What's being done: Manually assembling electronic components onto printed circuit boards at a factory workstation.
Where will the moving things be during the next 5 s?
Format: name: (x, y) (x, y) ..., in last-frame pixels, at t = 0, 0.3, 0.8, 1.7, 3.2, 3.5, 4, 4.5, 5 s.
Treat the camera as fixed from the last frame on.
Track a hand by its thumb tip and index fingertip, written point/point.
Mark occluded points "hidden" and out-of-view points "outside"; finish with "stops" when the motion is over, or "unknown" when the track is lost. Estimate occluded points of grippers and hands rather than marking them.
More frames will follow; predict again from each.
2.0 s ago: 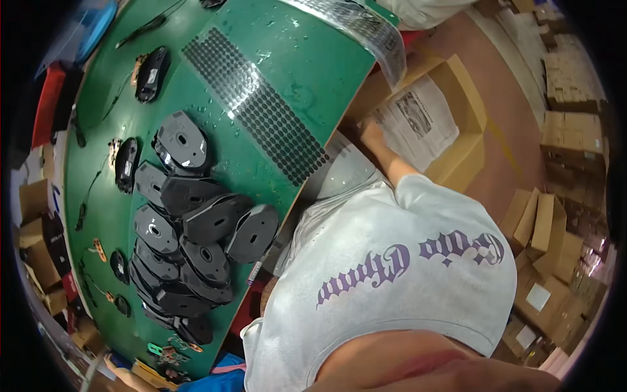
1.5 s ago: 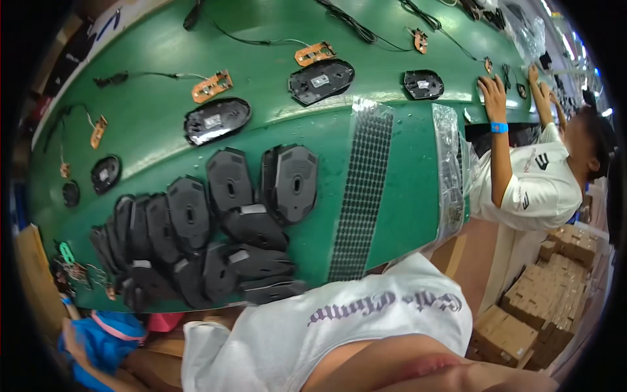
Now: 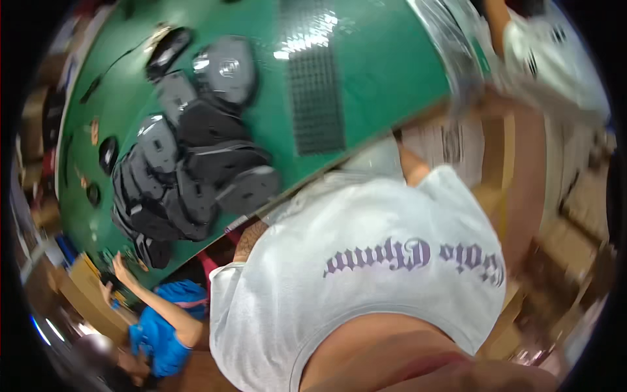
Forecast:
clear sheet of black adhesive dots: (313, 73) (313, 73) (313, 73) (313, 73) (333, 66) (331, 69) (337, 70) stops
left hand: (192, 361)/(188, 361) (136, 335)/(131, 334) (120, 344)/(114, 344) (262, 218)/(262, 214) (323, 29)/(332, 6) (325, 36)/(333, 11) outside outside outside
right hand: (352, 173)/(345, 180) (350, 182)/(340, 185) (332, 161)/(323, 162) (397, 123)/(401, 132) outside outside outside outside outside

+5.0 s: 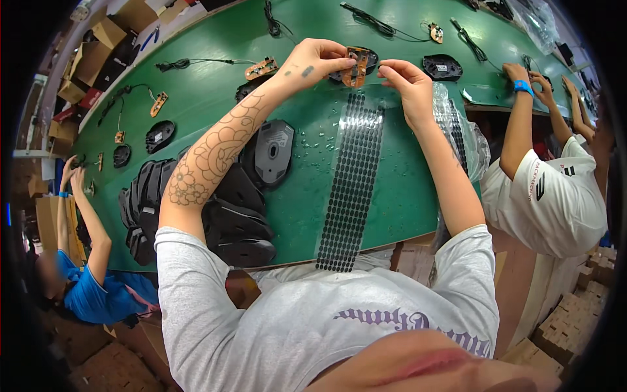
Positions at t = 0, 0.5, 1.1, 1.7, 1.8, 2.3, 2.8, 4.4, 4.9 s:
orange mouse circuit board with cable: (357, 68) (364, 73) (365, 75) (366, 76) (367, 76) (375, 66) (378, 67) stops
left hand: (351, 65)/(349, 64) (357, 71)/(358, 67) (357, 72)/(361, 68) (359, 74)/(365, 70) (361, 74)/(368, 71) (354, 88)/(358, 82) (356, 98)/(354, 96) stops
right hand: (383, 71)/(381, 64) (380, 75)/(389, 61) (381, 74)/(393, 67) (382, 76)/(395, 71) (382, 74)/(391, 69) (387, 66)/(380, 64) (389, 65)/(383, 64) stops

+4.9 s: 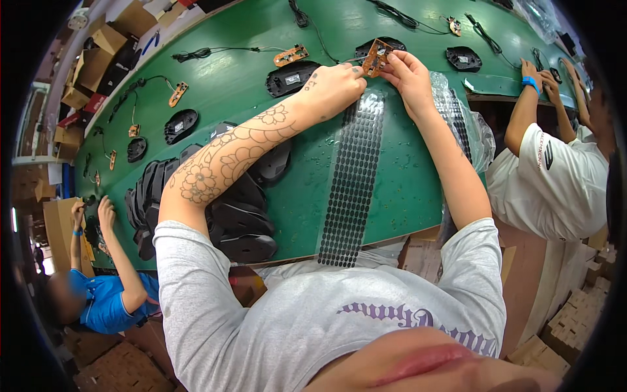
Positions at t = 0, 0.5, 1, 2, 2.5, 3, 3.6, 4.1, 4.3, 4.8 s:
left hand: (355, 91)/(353, 89) (348, 80)/(346, 79) (343, 82)/(343, 77) (351, 60)/(356, 57) (350, 57)/(355, 57) (349, 53)/(352, 56) (357, 52)/(357, 52) stops

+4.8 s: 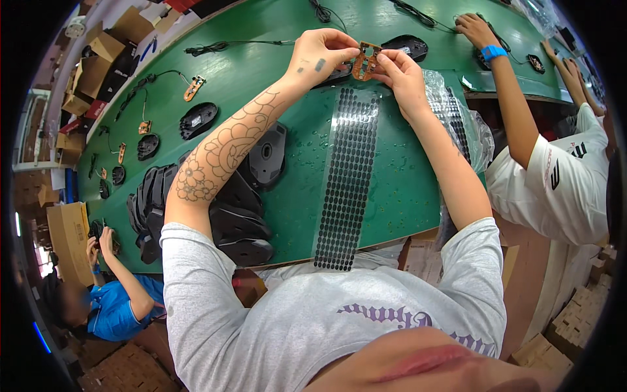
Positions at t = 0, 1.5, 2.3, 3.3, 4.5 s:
orange mouse circuit board with cable: (365, 62) (364, 67) (366, 66) (368, 66) (407, 14)
left hand: (354, 55)/(355, 51) (351, 59)/(352, 56) (355, 59)/(354, 54) (356, 56)/(358, 56) (277, 359)/(284, 355)
right hand: (380, 57)/(375, 57) (376, 61)/(370, 59) (376, 61)/(373, 59) (380, 60)/(375, 57) (416, 16)/(417, 18)

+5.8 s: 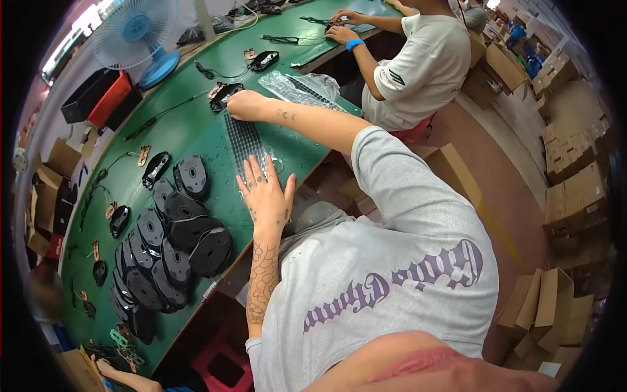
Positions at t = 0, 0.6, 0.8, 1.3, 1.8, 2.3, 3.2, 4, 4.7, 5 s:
orange mouse circuit board with cable: (217, 90) (217, 90) (217, 90) (226, 88) (225, 85) (229, 102) (235, 103) (240, 89) (241, 88) (238, 96)
clear sheet of black adhesive dots: (247, 147) (245, 153) (242, 157) (242, 157) (242, 157) (242, 157) (242, 157) (254, 176) (255, 175) (247, 170)
left hand: (292, 178)/(267, 160) (290, 180)/(270, 162) (272, 181)/(268, 160) (223, 83)/(216, 82) (219, 86)/(218, 89) (225, 101)/(225, 104) (231, 104)/(231, 103) (230, 118)/(231, 117) (226, 117)/(224, 118) (219, 114)/(219, 113)
right hand: (233, 116)/(236, 112) (236, 103)/(235, 103) (247, 90)/(245, 90) (245, 92)/(241, 90) (247, 89)/(246, 86) (244, 93)/(252, 85) (246, 94)/(254, 88) (246, 81)/(245, 83) (246, 83)/(245, 83) (244, 87)/(243, 87)

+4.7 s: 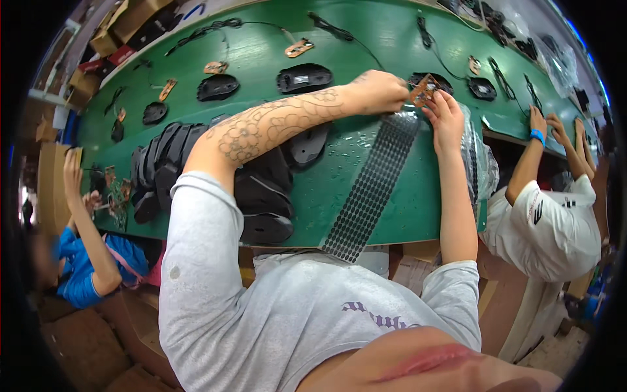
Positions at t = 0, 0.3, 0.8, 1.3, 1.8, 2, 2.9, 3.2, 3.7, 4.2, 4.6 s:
orange mouse circuit board with cable: (424, 91) (417, 95) (416, 100) (413, 99) (411, 99) (411, 99) (411, 101) (411, 101) (412, 96) (426, 45) (428, 45)
left hand: (392, 101)/(389, 99) (390, 94)/(390, 91) (395, 76)/(394, 80) (397, 77)/(399, 80) (401, 87)/(400, 86) (401, 88)/(400, 85) (397, 89)/(397, 87) (397, 88)/(397, 86) (402, 80)/(397, 77) (372, 164)/(382, 138) (362, 170)/(380, 140)
right hand: (435, 94)/(431, 90) (431, 97)/(428, 94) (425, 99)/(423, 96) (424, 100)/(421, 97) (424, 99)/(421, 96) (423, 100)/(420, 97) (420, 100)/(418, 95) (421, 99)/(420, 95) (425, 97)/(422, 92) (433, 44)/(432, 44) (400, 105)/(400, 102)

